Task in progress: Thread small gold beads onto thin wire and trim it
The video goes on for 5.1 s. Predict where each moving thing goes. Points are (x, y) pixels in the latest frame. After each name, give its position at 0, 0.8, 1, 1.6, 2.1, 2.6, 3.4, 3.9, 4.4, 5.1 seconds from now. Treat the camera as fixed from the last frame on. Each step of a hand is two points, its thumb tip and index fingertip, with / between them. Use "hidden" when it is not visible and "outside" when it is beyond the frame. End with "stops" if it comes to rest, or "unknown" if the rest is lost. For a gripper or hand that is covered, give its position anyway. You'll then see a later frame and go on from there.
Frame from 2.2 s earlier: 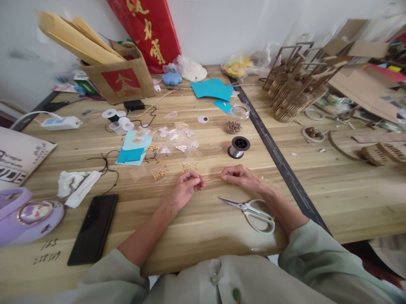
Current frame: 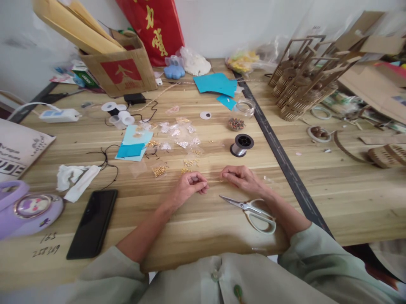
white-handled scissors: (251, 210) (251, 210) (251, 210) (251, 210) (250, 211) (263, 217) (239, 173) (217, 176) (222, 171) (224, 173)
left hand: (210, 184)/(206, 185) (204, 178)/(201, 179) (207, 181)/(204, 181) (209, 181)/(205, 183) (209, 181)/(206, 182) (209, 181)/(207, 183) (211, 181)/(208, 184) (210, 181)/(207, 182) (211, 182)/(209, 184) (212, 186)/(210, 187)
right hand: (224, 176)/(224, 183) (225, 177)/(225, 181) (228, 175)/(228, 178) (234, 173)/(230, 169) (258, 213)/(247, 208) (272, 223)/(255, 213) (235, 187)/(224, 168) (213, 187)/(211, 174) (218, 179)/(217, 166) (222, 177)/(219, 168)

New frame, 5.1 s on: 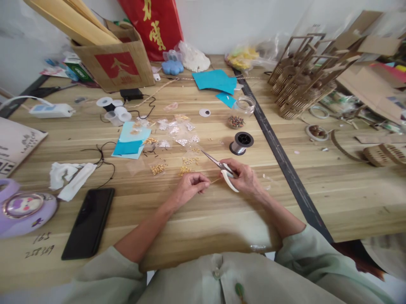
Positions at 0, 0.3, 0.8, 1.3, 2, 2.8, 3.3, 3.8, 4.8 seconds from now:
white-handled scissors: (224, 171) (227, 171) (232, 168) (233, 166) (231, 168) (221, 173) (224, 172) (221, 174) (225, 171)
right hand: (222, 175)/(219, 166) (221, 177)/(220, 166) (222, 178)/(222, 164) (223, 178)/(222, 165) (221, 179)/(219, 164) (216, 186)/(213, 171) (217, 184)/(216, 173) (215, 187)/(212, 173) (218, 183)/(217, 171)

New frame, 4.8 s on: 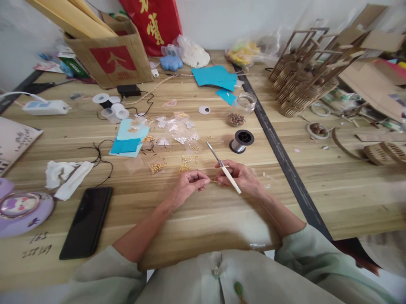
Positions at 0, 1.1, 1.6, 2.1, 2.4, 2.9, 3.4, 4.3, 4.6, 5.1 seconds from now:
white-handled scissors: (225, 170) (247, 187) (237, 183) (234, 181) (231, 182) (227, 181) (226, 181) (227, 181) (231, 176) (228, 171)
thin wire with gold beads: (214, 181) (204, 172) (203, 172) (202, 172) (202, 173) (200, 174) (200, 175) (202, 176) (208, 178) (211, 179)
left hand: (211, 181)/(209, 184) (199, 172)/(199, 175) (200, 172)/(200, 174) (200, 173)/(200, 174) (201, 175)/(201, 175) (202, 177)/(202, 176) (202, 177)/(203, 177) stops
right hand: (218, 182)/(217, 170) (246, 203)/(231, 183) (233, 196)/(225, 178) (232, 193)/(221, 174) (229, 193)/(219, 174) (226, 189)/(217, 173) (227, 188)/(217, 173) (228, 188)/(219, 177) (225, 187)/(222, 171) (221, 186)/(218, 173)

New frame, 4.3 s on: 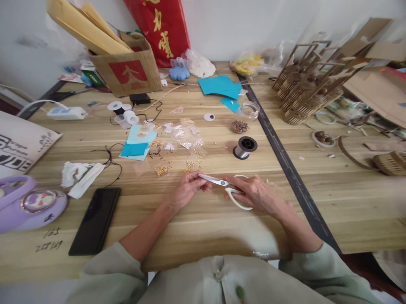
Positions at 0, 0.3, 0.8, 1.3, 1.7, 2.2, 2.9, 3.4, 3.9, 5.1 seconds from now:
white-handled scissors: (230, 186) (234, 181) (229, 176) (239, 166) (243, 166) (254, 167) (261, 162) (266, 161) (250, 210) (244, 220)
thin wire with gold beads: (206, 180) (212, 182) (213, 183) (214, 177) (215, 178) (211, 182) (211, 189) stops
left hand: (207, 181)/(206, 182) (209, 182)/(210, 184) (208, 182)/(208, 183) (210, 183)/(207, 183) (209, 185)/(208, 186) (204, 189)/(203, 191) (202, 195)/(201, 199) (208, 195)/(211, 192) (206, 194)/(204, 197) (201, 195)/(200, 197)
right hand: (231, 193)/(222, 181) (228, 192)/(226, 176) (224, 190)/(221, 178) (233, 174)/(232, 161) (237, 172)/(235, 160) (246, 168)/(244, 157) (262, 166)/(258, 158) (269, 166)/(265, 159) (258, 213)/(242, 205) (228, 184)/(227, 186)

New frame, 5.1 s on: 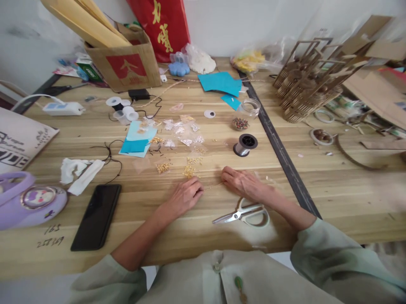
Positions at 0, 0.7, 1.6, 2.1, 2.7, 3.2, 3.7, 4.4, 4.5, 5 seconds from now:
thin wire with gold beads: (212, 185) (212, 184) (212, 183) (212, 183) (206, 183) (201, 183) stops

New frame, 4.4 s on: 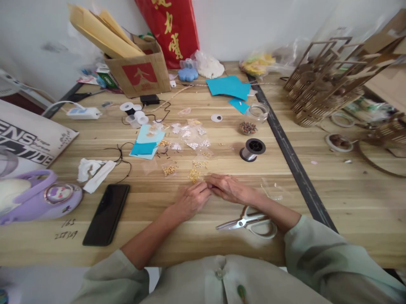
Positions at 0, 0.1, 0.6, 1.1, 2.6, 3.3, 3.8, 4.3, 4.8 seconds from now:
left hand: (210, 195)/(210, 196) (209, 194)/(209, 196) (203, 194)/(203, 196) (208, 194)/(205, 197) (202, 191)/(200, 194) (202, 191)/(201, 194) (200, 191)/(201, 194) (200, 191)/(200, 194) (196, 189)/(199, 192)
right hand: (212, 188)/(210, 190) (212, 188)/(210, 190) (212, 188)/(210, 190) (211, 188)/(211, 190) (228, 184)/(228, 185) (217, 188)/(216, 189) (206, 191)/(205, 191) (210, 181)/(209, 183) (206, 181)/(207, 182)

